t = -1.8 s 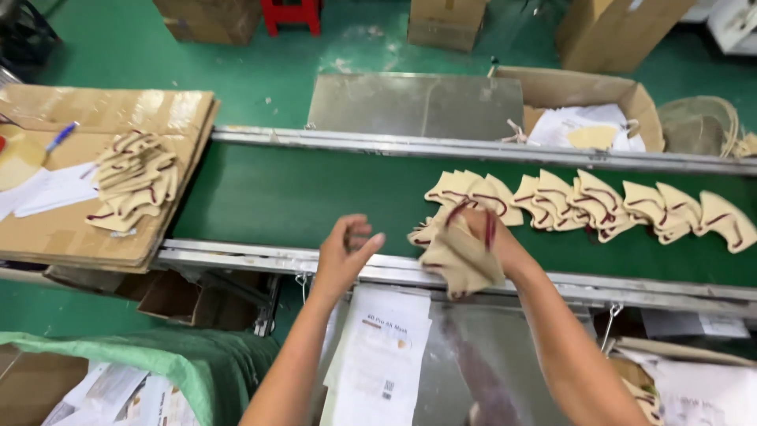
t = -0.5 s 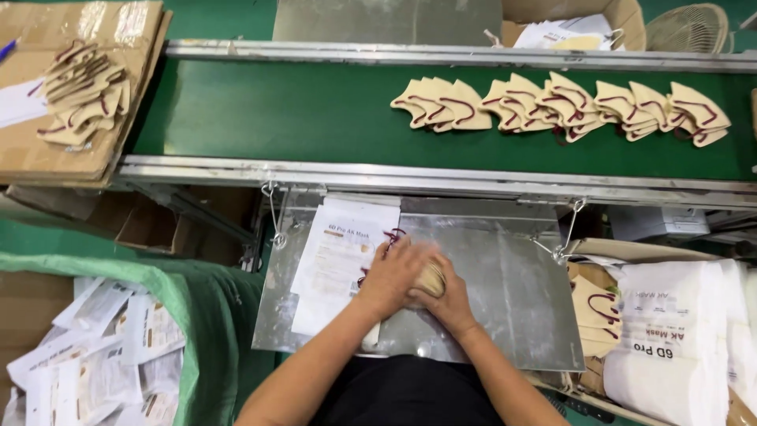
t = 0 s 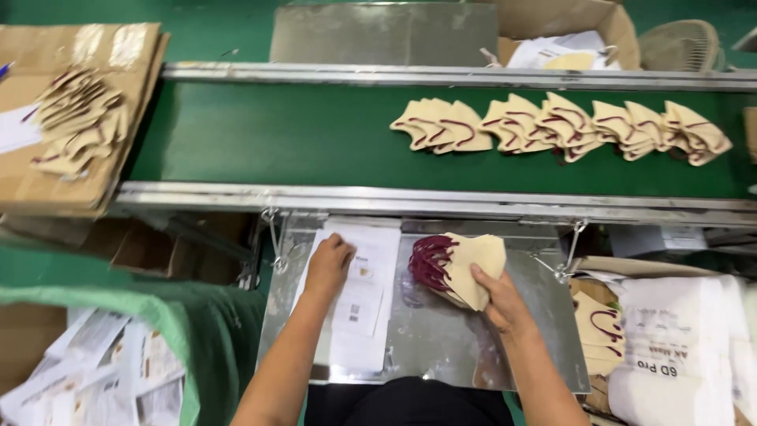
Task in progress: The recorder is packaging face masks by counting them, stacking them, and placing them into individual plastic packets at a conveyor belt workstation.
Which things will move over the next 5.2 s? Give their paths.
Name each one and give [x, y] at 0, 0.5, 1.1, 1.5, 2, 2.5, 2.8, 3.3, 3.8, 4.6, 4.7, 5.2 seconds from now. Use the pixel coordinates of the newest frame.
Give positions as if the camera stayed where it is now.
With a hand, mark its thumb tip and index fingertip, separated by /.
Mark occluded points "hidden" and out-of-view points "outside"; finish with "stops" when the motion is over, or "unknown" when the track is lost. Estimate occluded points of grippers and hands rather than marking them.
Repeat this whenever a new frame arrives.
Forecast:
stack of beige face masks: [464, 267] [477, 262] [442, 262] [500, 312] [431, 237] [442, 254] [443, 282] hidden hidden hidden hidden hidden
white plastic mask packet: [362, 284] [387, 298] [425, 323] [412, 291] [412, 276] [427, 308] [428, 323] [434, 300] [415, 312] [477, 277] stops
stack of beige face masks: [497, 127] [497, 127] [497, 127] [497, 127] [497, 127] [497, 127] [497, 127] [497, 127] [497, 127] [497, 127] [497, 127] [362, 100]
left hand: [354, 257]/[357, 248] [380, 273]/[384, 269] [427, 298]/[424, 289] [429, 286]/[429, 276] [428, 286]/[428, 278] [430, 294]/[409, 250] [440, 311]/[421, 286] [450, 287]/[439, 277] [417, 271]/[413, 269] [434, 257]/[421, 233] [421, 254]/[412, 234] [300, 111]/[286, 100]
right hand: [476, 269]/[472, 254] [482, 260]/[492, 237] [443, 281]/[446, 253] [504, 296]/[498, 256] [436, 261]/[432, 232] [457, 284]/[442, 267] [463, 317]/[451, 303] [456, 303]/[446, 295] [419, 284]/[420, 273] [513, 136]/[515, 129] [493, 134]/[497, 120] [432, 134]/[437, 111]

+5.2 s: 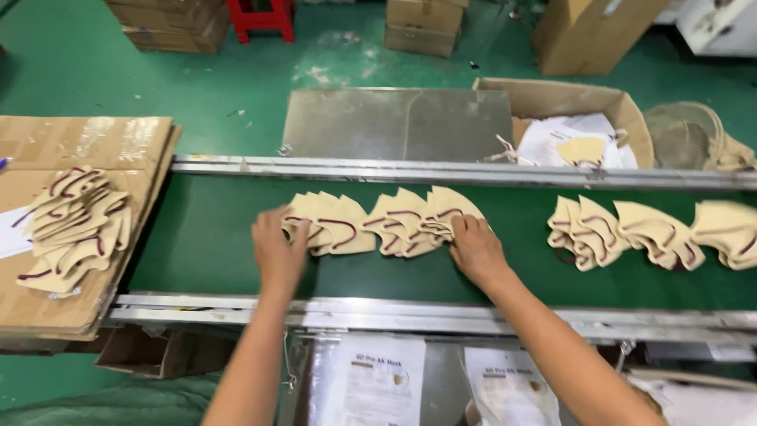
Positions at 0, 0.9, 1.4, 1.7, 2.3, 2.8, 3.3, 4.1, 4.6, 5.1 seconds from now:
stack of beige face masks: [384, 222] [423, 253] [398, 257] [436, 268] outside outside outside outside outside outside
white plastic mask packet: [378, 383] [378, 383] [378, 383] [378, 383] [378, 383] [378, 383] [363, 415] outside outside outside
left hand: [311, 224]/[295, 210] [409, 265]/[401, 217] [387, 275]/[381, 231] [361, 259]/[335, 227] outside/[435, 424] outside outside/[392, 412] outside outside outside
right hand: [454, 242]/[459, 218] [424, 265]/[445, 194] [388, 274]/[387, 233] [434, 231]/[425, 224] outside/[443, 425] outside outside/[466, 423] [491, 419]/[487, 385] outside/[486, 388] outside/[484, 389]

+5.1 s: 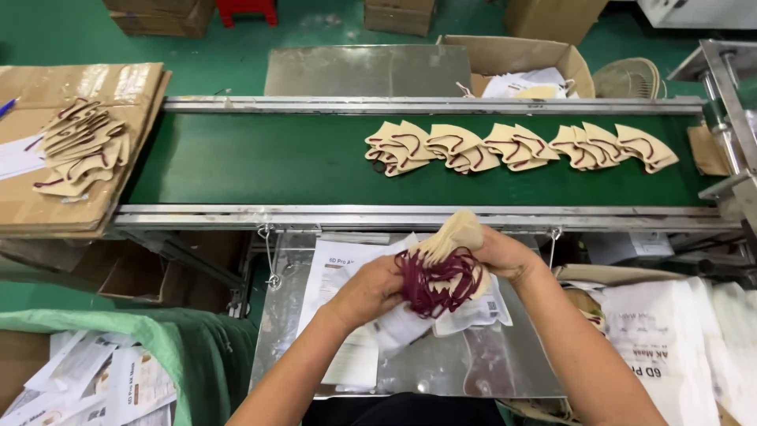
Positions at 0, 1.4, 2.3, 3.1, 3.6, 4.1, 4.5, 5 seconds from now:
stack of beige face masks: [445, 260] [419, 260] hidden hidden hidden hidden hidden hidden
white plastic mask packet: [400, 314] [399, 310] [417, 311] [413, 317] [399, 315] [449, 284] [451, 277] [438, 247]
stack of beige face masks: [459, 148] [459, 148] [459, 148] [459, 148] [459, 148] [459, 148] [459, 148] [361, 135]
left hand: [414, 296]/[422, 287] [411, 290]/[392, 260] [406, 282]/[406, 280] [415, 289]/[408, 290] [390, 268]/[385, 270] [464, 303]/[452, 271] [462, 312]/[455, 280] [348, 166]/[347, 165]
right hand: [456, 257]/[437, 232] [436, 286]/[421, 262] [426, 279]/[420, 270] [409, 305]/[424, 294] [424, 319]/[422, 318] [533, 170]/[535, 167] [489, 141]/[494, 140] [412, 144]/[423, 125]

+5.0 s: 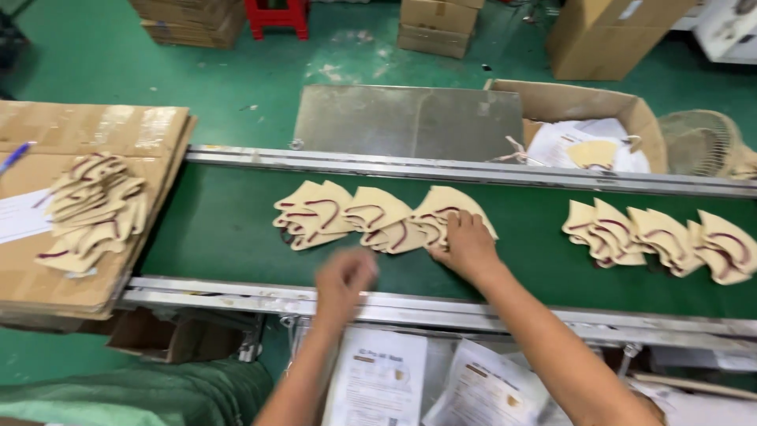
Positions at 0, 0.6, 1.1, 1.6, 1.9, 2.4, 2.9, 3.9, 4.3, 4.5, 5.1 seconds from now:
stack of beige face masks: [384, 219] [335, 218] [437, 251] [457, 265] [439, 255] [396, 245] [433, 223] [382, 254] [408, 276] [405, 266] [356, 276]
left hand: [369, 268]/[368, 262] [331, 227]/[307, 228] [427, 275]/[420, 218] [437, 295]/[432, 226] [419, 286]/[420, 214] [394, 278]/[395, 212] [347, 235]/[321, 208] [365, 246]/[364, 241] [405, 265]/[398, 238] [411, 283]/[395, 221] [366, 296]/[380, 240]
right hand: [445, 236]/[459, 215] [388, 218]/[394, 203] [434, 278]/[451, 208] [438, 278]/[447, 223] [419, 255]/[442, 217] [381, 271]/[402, 211] [434, 216]/[429, 204] [476, 243]/[477, 246] [460, 249]/[430, 234] [420, 292]/[418, 230] [361, 299]/[370, 256]

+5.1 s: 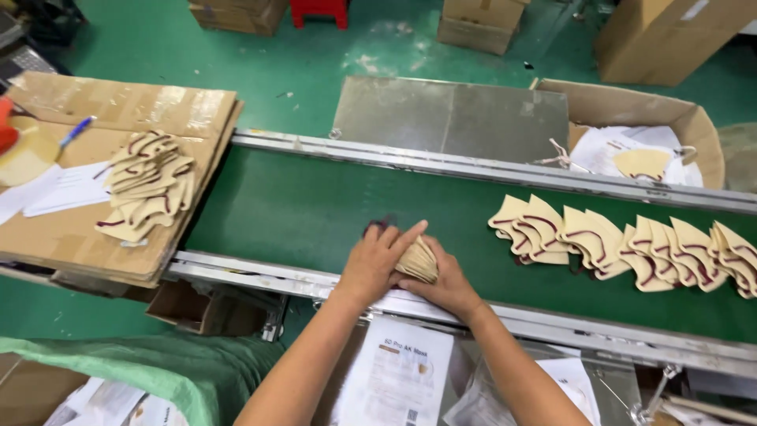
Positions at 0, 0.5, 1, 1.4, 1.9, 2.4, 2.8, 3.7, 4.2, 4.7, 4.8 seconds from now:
stack of beige face masks: [412, 258] [484, 298] [499, 374] [525, 409] [498, 384] [509, 387] [478, 400] hidden hidden hidden hidden
white plastic mask packet: [400, 376] [406, 394] [458, 420] outside outside outside outside outside outside outside outside
left hand: [406, 282]/[425, 228] [410, 348]/[409, 345] [449, 421]/[456, 414] outside outside outside outside/[453, 394] outside/[469, 425] outside/[476, 425] [471, 384]/[459, 391] [469, 372]/[463, 377]
right hand: [402, 284]/[413, 243] [499, 299]/[498, 274] [486, 416]/[489, 357] outside/[531, 386] [500, 404]/[494, 370] outside/[496, 373] outside/[483, 419] outside outside/[484, 420] outside outside

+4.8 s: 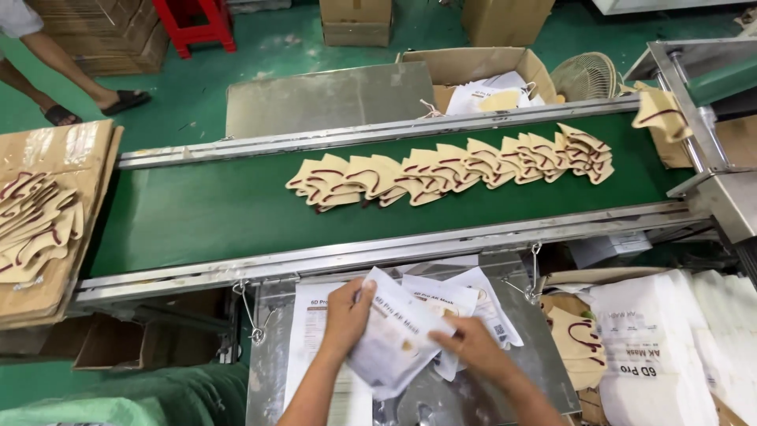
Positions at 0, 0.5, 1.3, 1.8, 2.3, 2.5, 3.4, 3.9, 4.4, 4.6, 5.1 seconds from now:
white plastic mask packet: [396, 334] [428, 312] stops
stack of beige face masks: [386, 178] [383, 176] [344, 177] [348, 175] [378, 190] [372, 190] [358, 196] [343, 205] [395, 238] [405, 271] [403, 275]
white plastic mask packet: [317, 343] [317, 343] [317, 343] [317, 343] [317, 343] [317, 343] [317, 343] [317, 343] [333, 337] [348, 318] [376, 316]
left hand: [372, 285]/[372, 292] [454, 356]/[448, 303] [295, 163]/[264, 162] [342, 169]/[345, 178] [382, 219]/[371, 164] [375, 215]/[367, 167] [319, 210]/[302, 172] [348, 220]/[334, 194] [328, 302]/[326, 297] [340, 316]/[341, 304] [372, 335]/[366, 320]
right hand: [434, 332]/[433, 333] [465, 185]/[468, 166] [350, 201]/[353, 170] [353, 219]/[351, 176] [375, 210]/[377, 150] [369, 209]/[367, 160] [348, 208]/[350, 194] [340, 225]/[342, 195] [411, 232]/[412, 216] [407, 268]/[407, 245] [400, 292]/[400, 262]

